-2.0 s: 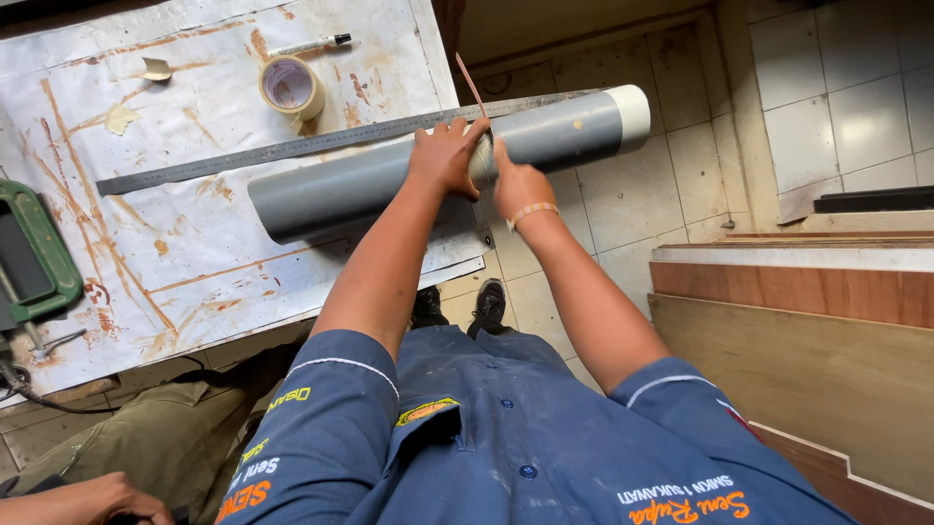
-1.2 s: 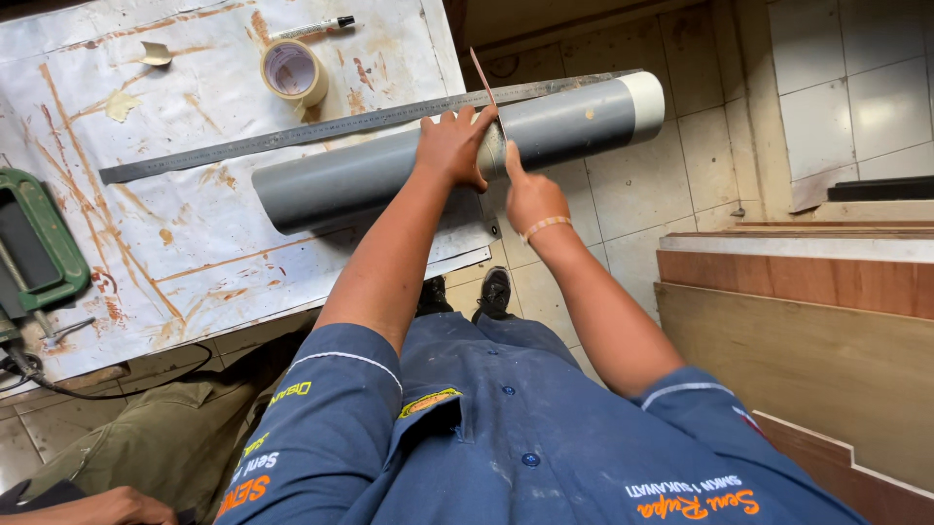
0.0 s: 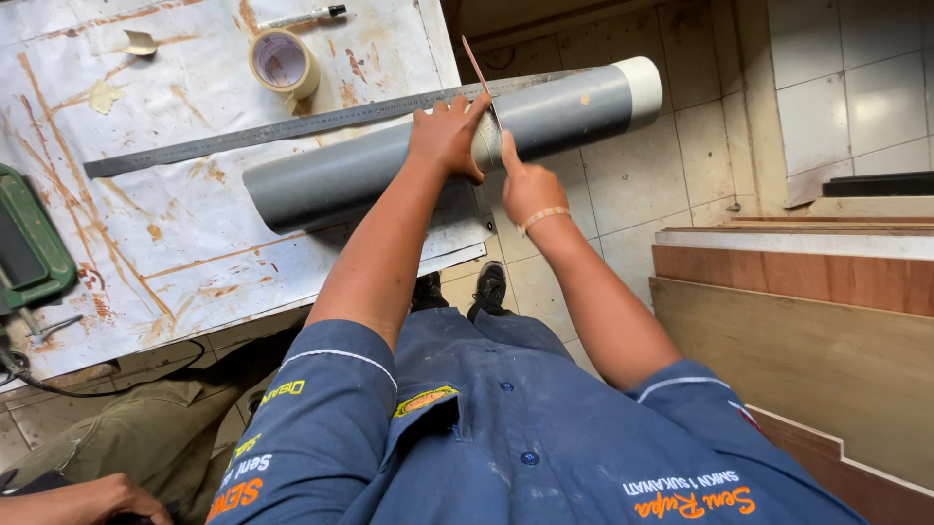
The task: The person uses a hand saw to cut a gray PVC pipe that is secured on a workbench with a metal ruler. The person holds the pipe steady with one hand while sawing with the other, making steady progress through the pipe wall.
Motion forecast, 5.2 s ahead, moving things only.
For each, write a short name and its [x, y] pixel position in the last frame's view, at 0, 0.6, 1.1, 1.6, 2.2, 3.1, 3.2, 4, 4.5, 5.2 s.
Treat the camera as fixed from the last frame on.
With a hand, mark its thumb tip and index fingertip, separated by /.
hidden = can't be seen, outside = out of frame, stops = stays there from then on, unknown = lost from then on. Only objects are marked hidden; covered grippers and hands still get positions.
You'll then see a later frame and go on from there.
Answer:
orange hacksaw blade: [485, 86] [483, 75] [487, 85] [491, 102] [478, 74] [486, 93] [478, 70] [494, 89] [497, 114] [574, 116]
right hand: [512, 180]/[504, 136] [508, 166]/[502, 122] [516, 185]/[506, 140] [520, 198]/[509, 154] [507, 163]/[500, 124] [515, 187]/[504, 145] [503, 155]/[494, 119] [517, 180]/[507, 141] [525, 212]/[514, 166] [574, 208]/[585, 165]

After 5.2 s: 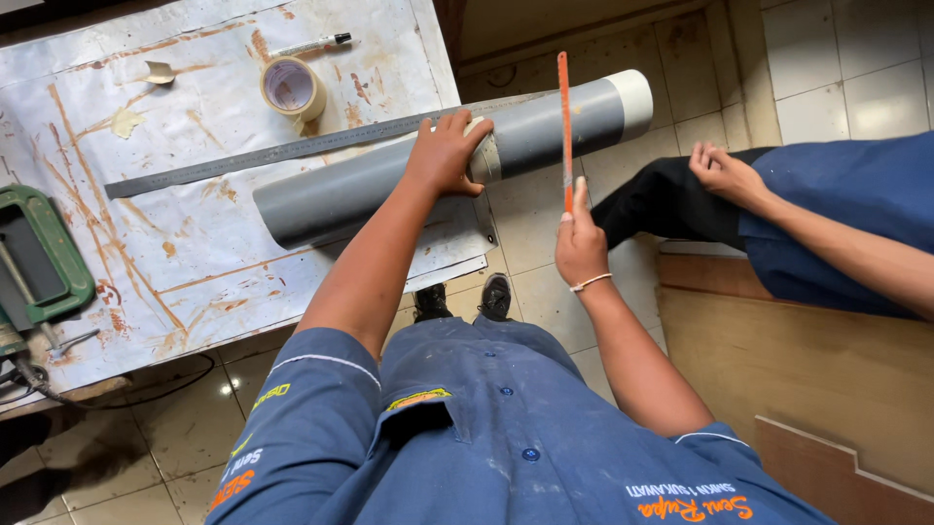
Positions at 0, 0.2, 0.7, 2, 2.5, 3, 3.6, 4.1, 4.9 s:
gray PVC pipe with tape bands: [455, 159] [453, 161] [456, 159] [443, 163] [435, 167] [431, 168] [439, 166] stops
orange hacksaw blade: [566, 131] [591, 117] [585, 48] [598, 81] [463, 110] stops
left hand: [478, 191]/[486, 126] [481, 190]/[493, 133] [476, 198]/[472, 129] [462, 197]/[467, 131] [459, 201]/[467, 129] [455, 204]/[464, 133] [463, 195]/[469, 131] stops
right hand: [569, 220]/[578, 178] [585, 202]/[588, 173] [556, 92]/[550, 77] [585, 167]/[573, 170] [496, 193]/[488, 153] [496, 193]/[492, 151] [494, 184]/[487, 145] stops

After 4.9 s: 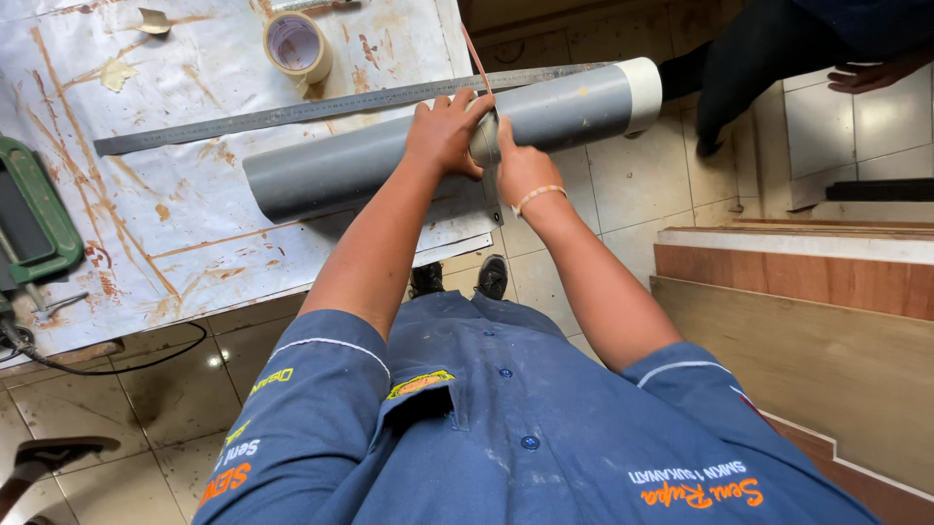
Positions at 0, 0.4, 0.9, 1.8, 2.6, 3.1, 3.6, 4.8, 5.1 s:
orange hacksaw blade: [483, 73] [486, 79] [486, 78] [488, 84] [484, 83] [489, 95] [491, 101] [479, 67] [493, 104]
right hand: [508, 166]/[504, 121] [511, 175]/[508, 129] [508, 175]/[505, 129] [508, 179]/[509, 138] [510, 176]/[507, 133] [516, 190]/[511, 145] [517, 196]/[512, 152] [500, 150]/[500, 112] [517, 201]/[511, 156]

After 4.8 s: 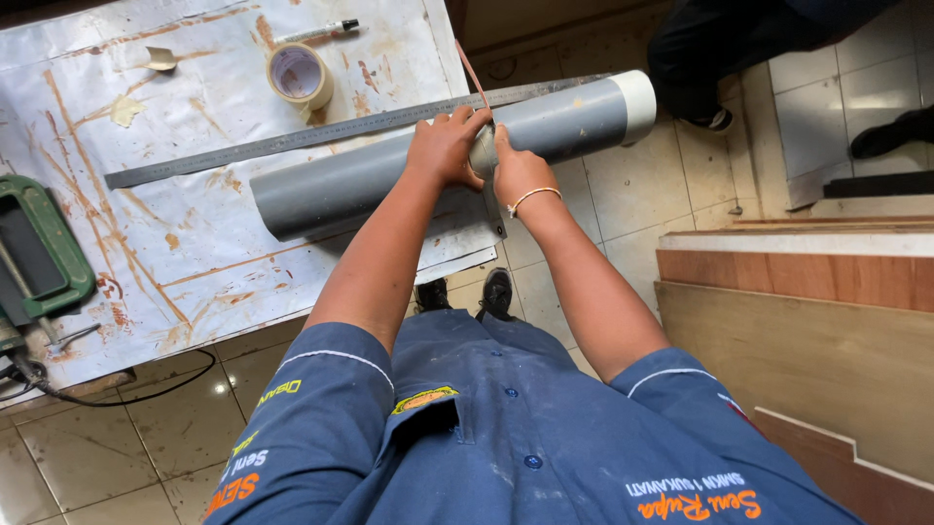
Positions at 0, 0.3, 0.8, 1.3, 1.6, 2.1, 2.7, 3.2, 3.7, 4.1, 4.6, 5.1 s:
orange hacksaw blade: [479, 88] [495, 122] [490, 107] [484, 96] [494, 125] [498, 132] [485, 95] [483, 87] stops
right hand: [502, 166]/[501, 129] [521, 215]/[514, 171] [518, 194]/[512, 152] [509, 181]/[505, 141] [529, 216]/[519, 174] [526, 224]/[518, 182] [508, 183]/[505, 143] [503, 172]/[503, 132] [502, 163]/[500, 124] [507, 172]/[503, 133] [511, 165]/[506, 124] [511, 166]/[505, 125]

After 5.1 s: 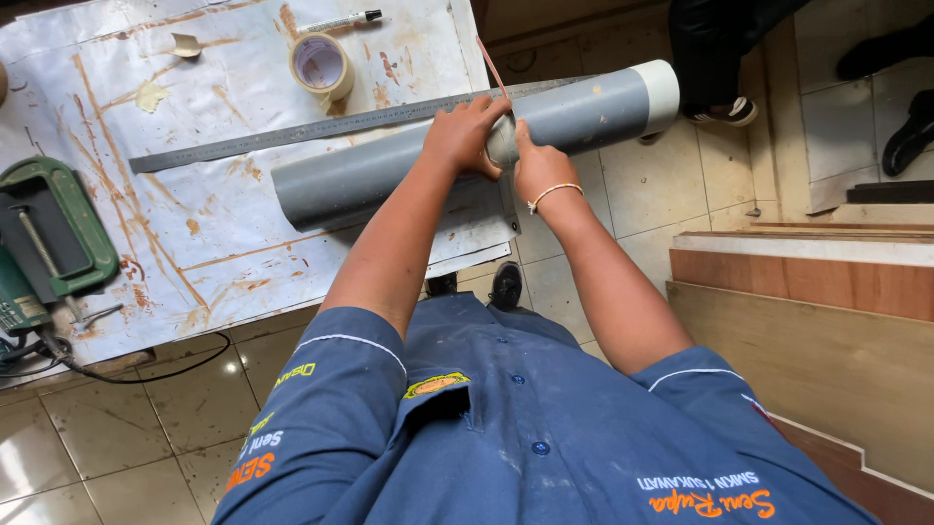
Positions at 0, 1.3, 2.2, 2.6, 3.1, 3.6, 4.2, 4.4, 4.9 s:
orange hacksaw blade: [499, 80] [496, 75] [498, 78] [503, 86] [498, 75] [496, 73] [504, 89] stops
right hand: [525, 163]/[521, 121] [525, 159]/[520, 117] [525, 158]/[519, 118] [525, 170]/[522, 127] [525, 158]/[520, 115] [517, 146]/[515, 113] [526, 173]/[523, 135] [530, 189]/[525, 150] [529, 183]/[525, 142]

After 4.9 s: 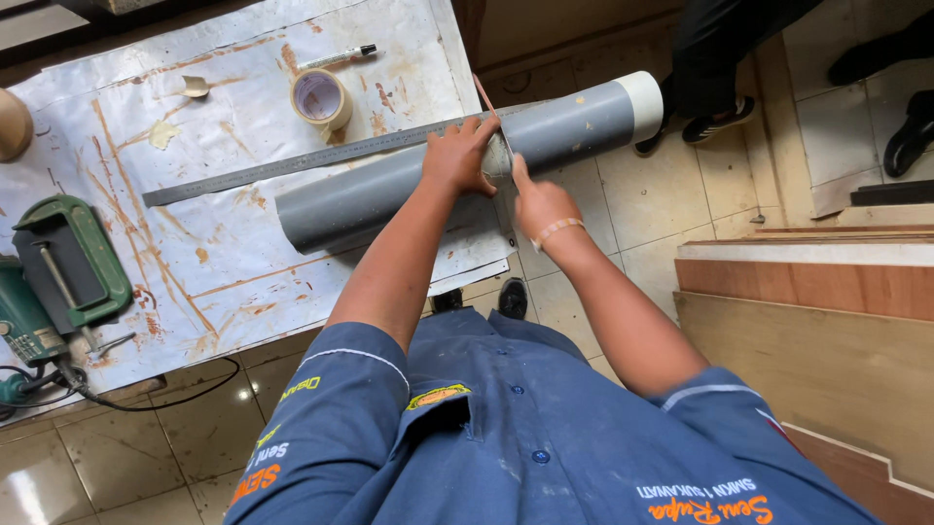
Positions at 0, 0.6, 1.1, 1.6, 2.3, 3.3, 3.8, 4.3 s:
orange hacksaw blade: [495, 117] [484, 99] [486, 93] [485, 92] [500, 128] [500, 126] [494, 112] [484, 95]
right hand: [523, 199]/[518, 160] [514, 171]/[508, 139] [516, 164]/[507, 125] [508, 163]/[506, 129] [532, 215]/[523, 176] [529, 208]/[522, 171] [523, 191]/[517, 154] [518, 172]/[510, 133]

